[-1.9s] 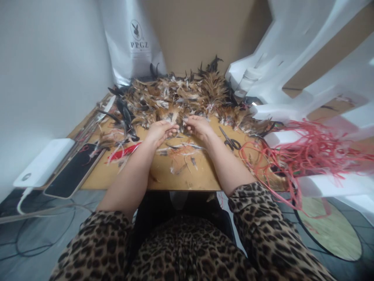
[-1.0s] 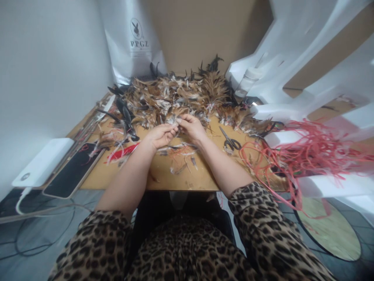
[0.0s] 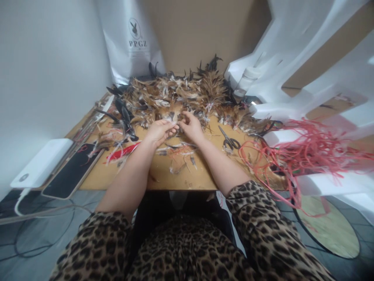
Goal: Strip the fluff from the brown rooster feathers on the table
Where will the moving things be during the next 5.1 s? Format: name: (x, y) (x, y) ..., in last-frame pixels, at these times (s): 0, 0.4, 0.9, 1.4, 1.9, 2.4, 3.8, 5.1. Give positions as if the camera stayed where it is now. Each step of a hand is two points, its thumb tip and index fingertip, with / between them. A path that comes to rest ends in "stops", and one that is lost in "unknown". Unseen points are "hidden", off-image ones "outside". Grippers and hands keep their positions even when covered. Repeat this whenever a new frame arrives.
bunch of brown rooster feathers: (174, 112) (159, 106) (166, 105) (165, 104) (166, 108) (171, 115) (160, 109) (168, 114)
left hand: (177, 123)/(176, 126) (169, 116)/(168, 117) (175, 119)/(176, 120) (174, 118)/(174, 118) (175, 119)/(175, 120) (177, 125)/(178, 124) (170, 118)/(170, 121) (174, 121)/(174, 124)
right hand: (179, 123)/(178, 117) (182, 118)/(181, 122) (179, 128)/(179, 131) (180, 116)/(183, 123) (181, 115)/(184, 118) (179, 116)/(182, 119) (182, 122)/(181, 124) (184, 120)/(189, 120)

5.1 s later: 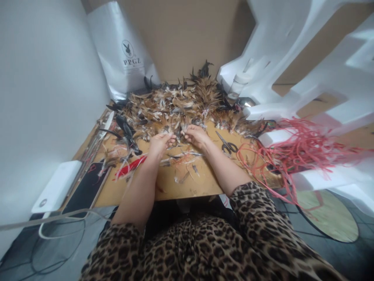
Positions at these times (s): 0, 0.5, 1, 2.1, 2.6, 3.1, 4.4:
bunch of brown rooster feathers: (167, 127) (171, 128) (174, 126) stops
left hand: (174, 133)/(173, 135) (177, 136)/(178, 138) stops
right hand: (183, 131)/(187, 131) (181, 132)/(184, 133) (177, 134)/(182, 136) stops

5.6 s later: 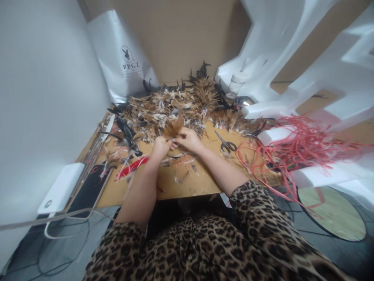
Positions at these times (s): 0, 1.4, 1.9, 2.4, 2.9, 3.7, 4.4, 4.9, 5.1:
bunch of brown rooster feathers: (174, 127) (174, 126) (170, 127) (157, 124) (160, 125) (168, 128) (171, 128) (161, 126) (161, 126)
left hand: (176, 139)/(176, 143) (176, 138)/(177, 140) (175, 136)/(176, 136) (164, 131)/(166, 131) (168, 131)/(169, 132) (175, 136)/(176, 136) (177, 137)/(177, 140) (168, 133)/(169, 135) (168, 133)/(169, 135)
right hand: (174, 139)/(177, 140) (175, 135)/(178, 134) (174, 140)/(174, 137) (182, 131)/(182, 130) (177, 140)/(178, 138) (177, 131)/(181, 133) (176, 132)/(180, 135) (182, 134)/(183, 134) (184, 139)/(181, 136)

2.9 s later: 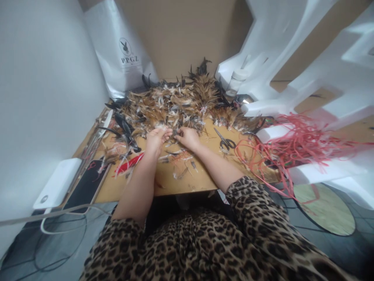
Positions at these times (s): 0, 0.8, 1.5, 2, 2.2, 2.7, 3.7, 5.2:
bunch of brown rooster feathers: (160, 121) (168, 124) (170, 124) (161, 122) (161, 122) (163, 122) (170, 124) (176, 121)
left hand: (167, 127)/(168, 129) (174, 132)/(176, 133) (176, 134)/(176, 136) (168, 129)/(168, 131) (168, 129)/(168, 131) (169, 129)/(169, 131) (176, 134)/(176, 135) (178, 134)/(177, 138)
right hand: (176, 137)/(178, 135) (177, 127)/(181, 130) (175, 128)/(179, 131) (182, 130)/(183, 131) (183, 135)/(180, 133) (182, 129)/(183, 130) (176, 128)/(180, 130) (174, 132)/(176, 132)

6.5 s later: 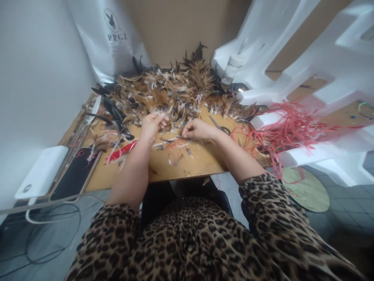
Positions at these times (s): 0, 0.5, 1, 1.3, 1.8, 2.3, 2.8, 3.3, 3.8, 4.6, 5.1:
bunch of brown rooster feathers: (160, 104) (161, 104) (162, 103) (160, 103) (156, 102) (155, 102) (156, 103) (158, 105) (158, 105) (165, 109) (164, 107)
left hand: (166, 113)/(166, 118) (166, 113)/(166, 118) (167, 113)/(167, 117) (165, 112)/(165, 117) (163, 111)/(163, 113) (162, 111)/(162, 113) (164, 113)/(164, 114) (164, 113)/(164, 114) (165, 114)/(165, 114) (172, 121)/(172, 122) (169, 118)/(169, 118)
right hand: (183, 137)/(183, 137) (176, 145)/(172, 145) (169, 144)/(166, 145) (170, 140)/(169, 141) (175, 141)/(172, 141) (175, 136)/(175, 138) (177, 141)/(174, 141) (177, 138)/(174, 138) (177, 136)/(176, 138) (187, 118)/(186, 120) (184, 116)/(186, 115)

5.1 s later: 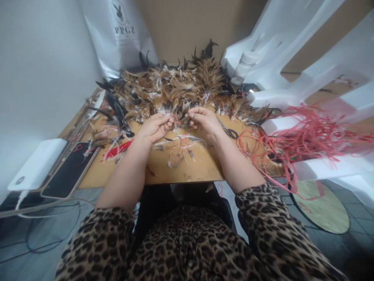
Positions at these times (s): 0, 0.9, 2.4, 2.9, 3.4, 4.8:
bunch of brown rooster feathers: (167, 104) (168, 105) (175, 111) (183, 105) (186, 106) (191, 106)
left hand: (172, 116)/(171, 117) (173, 117)/(172, 119) (188, 135)/(188, 138) (180, 117)/(178, 120) (183, 120)/(179, 122) (182, 119)/(178, 118)
right hand: (188, 114)/(190, 113) (191, 114)/(191, 116) (184, 114)/(185, 118) (181, 122)/(182, 125) (183, 123)/(185, 127) (183, 118)/(185, 121)

